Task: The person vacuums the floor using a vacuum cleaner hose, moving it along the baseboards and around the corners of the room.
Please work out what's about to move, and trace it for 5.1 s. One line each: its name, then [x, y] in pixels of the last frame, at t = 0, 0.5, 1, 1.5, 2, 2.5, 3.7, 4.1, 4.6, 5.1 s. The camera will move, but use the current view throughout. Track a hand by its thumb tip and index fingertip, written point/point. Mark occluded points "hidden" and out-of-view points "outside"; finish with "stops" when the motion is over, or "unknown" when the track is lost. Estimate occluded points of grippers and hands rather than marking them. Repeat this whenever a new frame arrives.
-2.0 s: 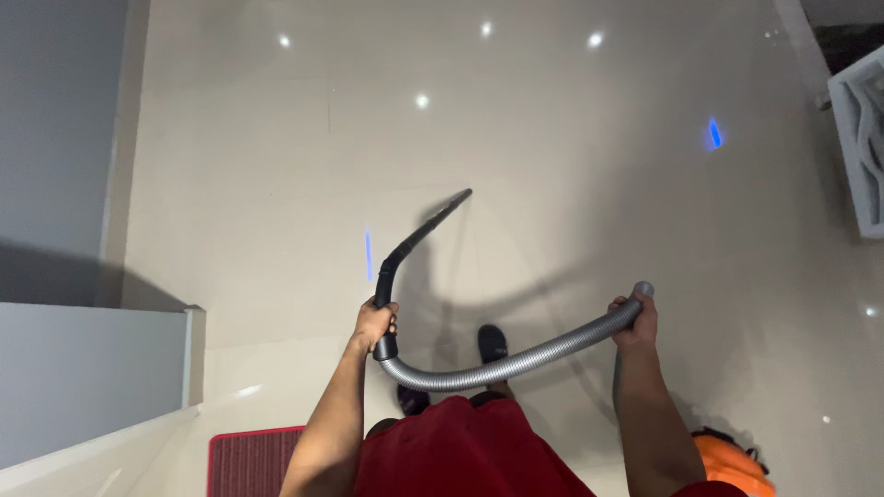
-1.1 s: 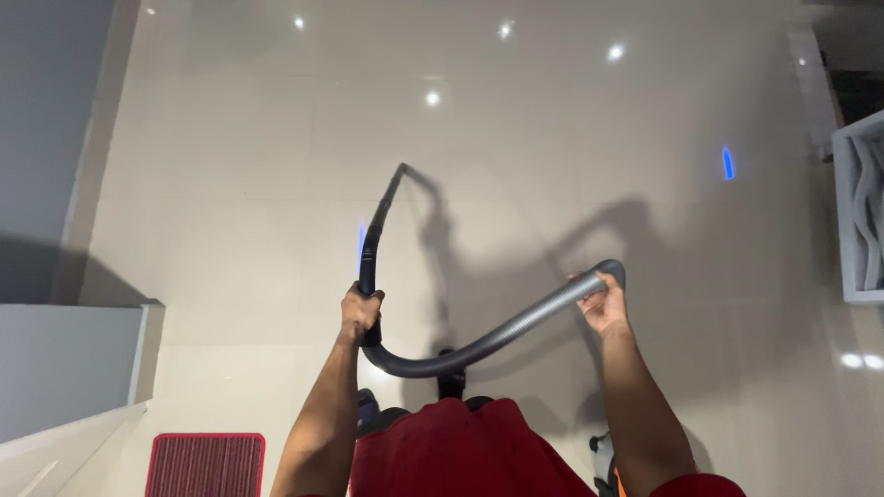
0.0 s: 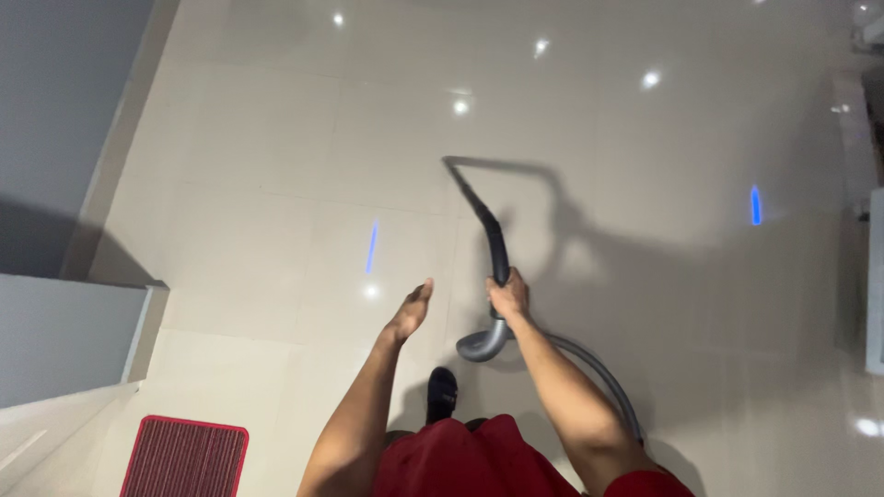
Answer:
gray vacuum hose with black nozzle: [479, 349] [453, 350] [418, 307] [398, 303] [375, 301] [350, 300] [319, 293] [322, 297] [315, 311] [321, 310]
left hand: [433, 280]/[431, 283] [380, 316]/[367, 300] [347, 302]/[337, 264] [302, 313]/[287, 274] [272, 327]/[254, 289] [248, 330]/[229, 294] [266, 338]/[249, 321] [296, 331]/[279, 318] [310, 334]/[283, 328] [314, 345]/[298, 341]
right hand: [489, 277]/[497, 277] [415, 300]/[418, 290] [369, 275]/[376, 259] [334, 285]/[332, 266] [309, 286]/[313, 271] [288, 273]/[297, 260] [247, 290]/[251, 280] [244, 283]/[248, 267] [245, 305]/[245, 291] [239, 282]/[241, 273]

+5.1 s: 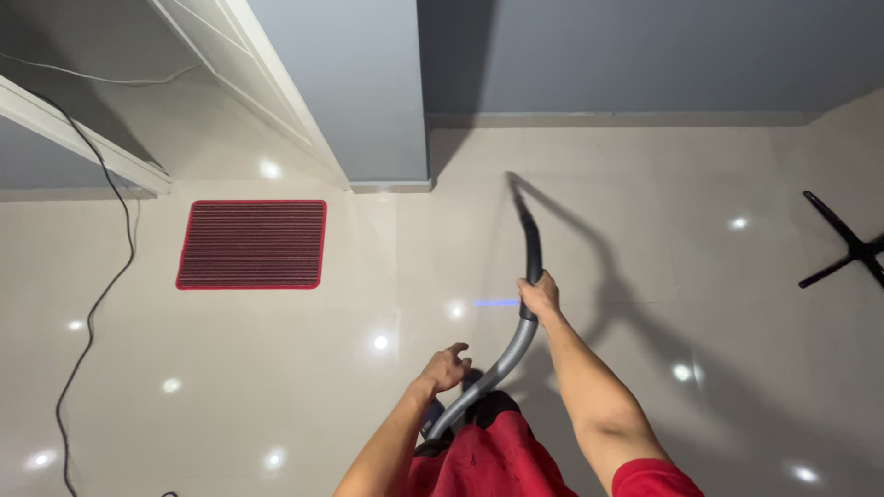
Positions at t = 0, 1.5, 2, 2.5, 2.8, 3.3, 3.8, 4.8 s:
gray vacuum hose with black nozzle: [503, 366] [543, 314] [552, 335] [548, 313] [541, 306] [599, 302] [690, 300] [744, 357]
left hand: [466, 363]/[466, 342] [437, 334]/[464, 336] [450, 346]/[450, 352] [441, 314]/[447, 320] [427, 305]/[443, 308] [440, 292]/[455, 296] [497, 285]/[531, 288] [532, 345]/[529, 348]
right hand: [520, 284]/[528, 281] [574, 248]/[576, 250] [568, 236]/[572, 236] [544, 216]/[552, 207] [552, 210]/[560, 203] [633, 227]/[638, 229] [740, 234]/[741, 239] [757, 279]/[758, 279]

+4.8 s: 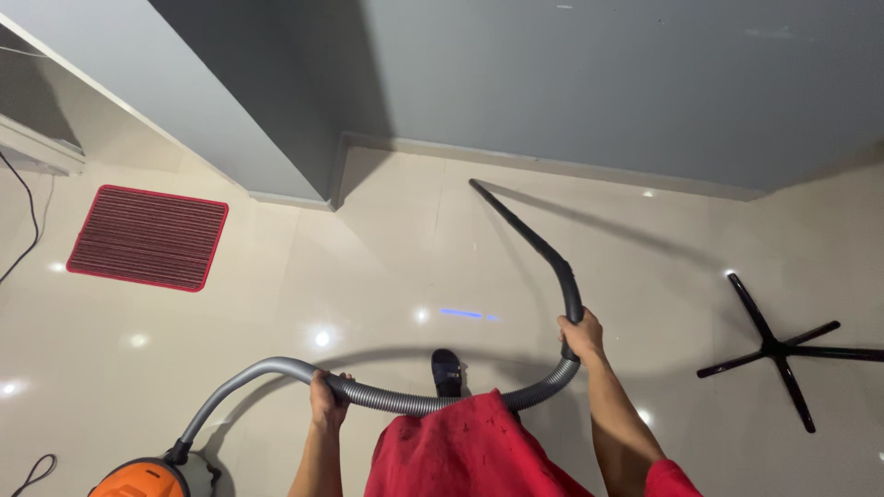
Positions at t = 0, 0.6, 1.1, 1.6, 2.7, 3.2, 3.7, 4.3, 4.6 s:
gray vacuum hose with black nozzle: [525, 396] [530, 467] outside outside outside outside outside outside outside
orange canister vacuum cleaner: [149, 482] [149, 482] [149, 482] [149, 482] outside outside stops
left hand: [324, 363]/[330, 365] [321, 421]/[328, 420] [324, 446]/[338, 450] [373, 458]/[384, 461] outside outside outside outside outside
right hand: [560, 319]/[564, 319] [577, 385]/[582, 383] [597, 413]/[605, 415] [647, 486]/[653, 484] outside outside outside outside outside

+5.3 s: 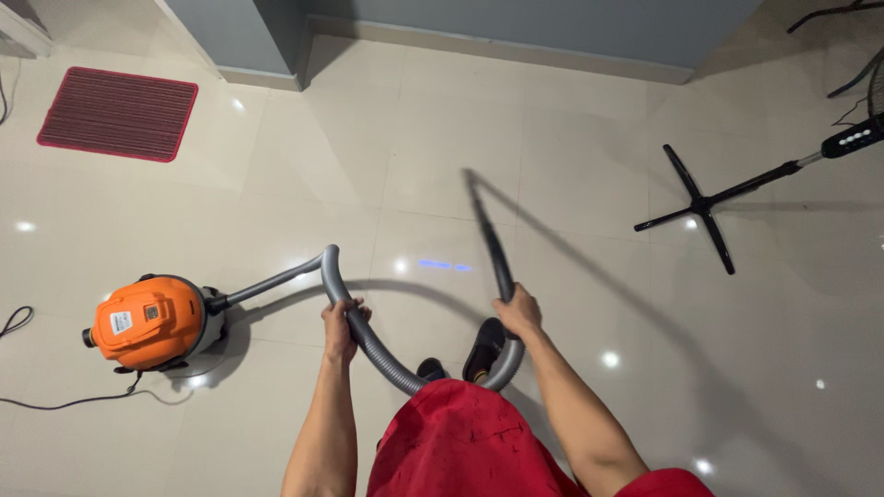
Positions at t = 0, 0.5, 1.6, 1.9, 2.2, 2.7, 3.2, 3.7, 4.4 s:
gray vacuum hose with black nozzle: [495, 382] [447, 351] [480, 356] [490, 351] [492, 347] [514, 302] [514, 312] [543, 264] [536, 239]
left hand: [349, 297]/[349, 292] [298, 253]/[300, 248] [369, 286]/[364, 287] [381, 278]/[381, 285] [385, 261]/[386, 262] [383, 263]/[392, 268] [376, 251]/[394, 256] [389, 252]/[409, 254] [377, 233]/[398, 229]
right hand: [496, 301]/[509, 294] [477, 272]/[490, 268] [528, 259]/[540, 256] [522, 254]/[532, 250] [506, 254]/[511, 253] [559, 214]/[572, 212] [520, 218]/[524, 216] [568, 171]/[576, 169] [548, 141]/[553, 139]

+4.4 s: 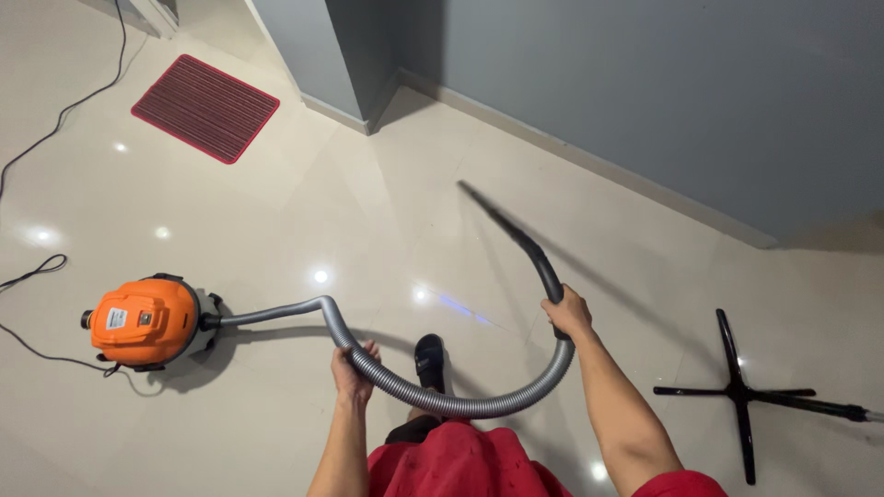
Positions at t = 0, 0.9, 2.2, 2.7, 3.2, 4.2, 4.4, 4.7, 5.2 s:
gray vacuum hose with black nozzle: [497, 406] [509, 319] [545, 292] [516, 283] [523, 277] [530, 239] [525, 229] [528, 238] [497, 271]
left hand: [343, 343]/[368, 341] [327, 274]/[345, 278] [399, 349]/[412, 349] [376, 356]/[386, 359] [387, 366]/[398, 364] [424, 345]/[432, 345] [425, 344]/[433, 343] [423, 339]/[429, 338] [400, 382]/[407, 382]
right hand: [543, 304]/[551, 302] [548, 224]/[552, 222] [511, 202]/[512, 196] [495, 187]/[499, 184] [490, 199]/[489, 195] [467, 162]/[467, 156] [467, 145]/[470, 139] [454, 163]/[453, 157] [414, 201]/[415, 192]

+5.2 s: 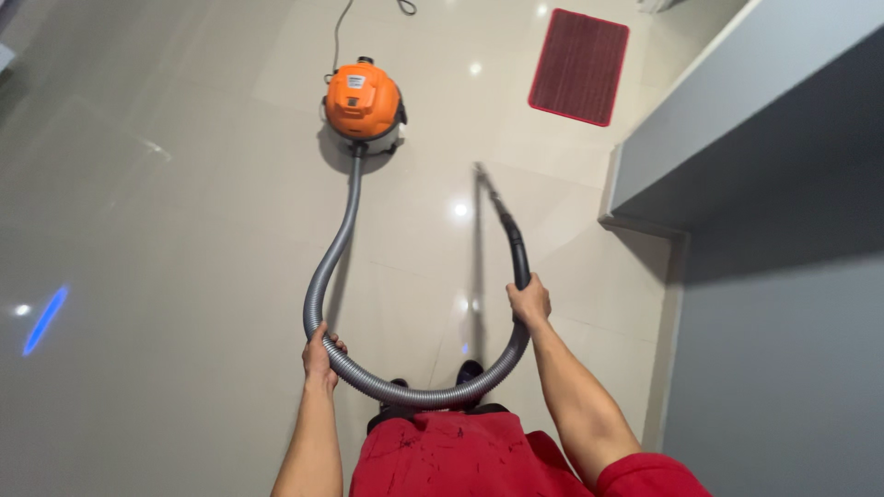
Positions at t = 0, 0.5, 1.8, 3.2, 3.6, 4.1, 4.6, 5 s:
gray vacuum hose with black nozzle: [456, 395] [415, 392] [411, 408] [476, 480] outside outside [508, 462] [494, 403]
orange canister vacuum cleaner: [363, 105] [363, 105] [336, 122] [350, 173] stops
left hand: [323, 322]/[326, 327] [299, 318]/[308, 324] [271, 325]/[276, 332] [391, 324]/[386, 335] [407, 350]/[402, 357] [429, 358]/[426, 366] [424, 320]/[427, 325] [409, 263]/[411, 271]
right hand: [509, 286]/[520, 284] [452, 273]/[461, 264] [481, 321]/[489, 319] [542, 415]/[544, 404] [568, 434]/[573, 429] [583, 414]/[588, 409] [571, 368]/[579, 362] [564, 320]/[574, 320]

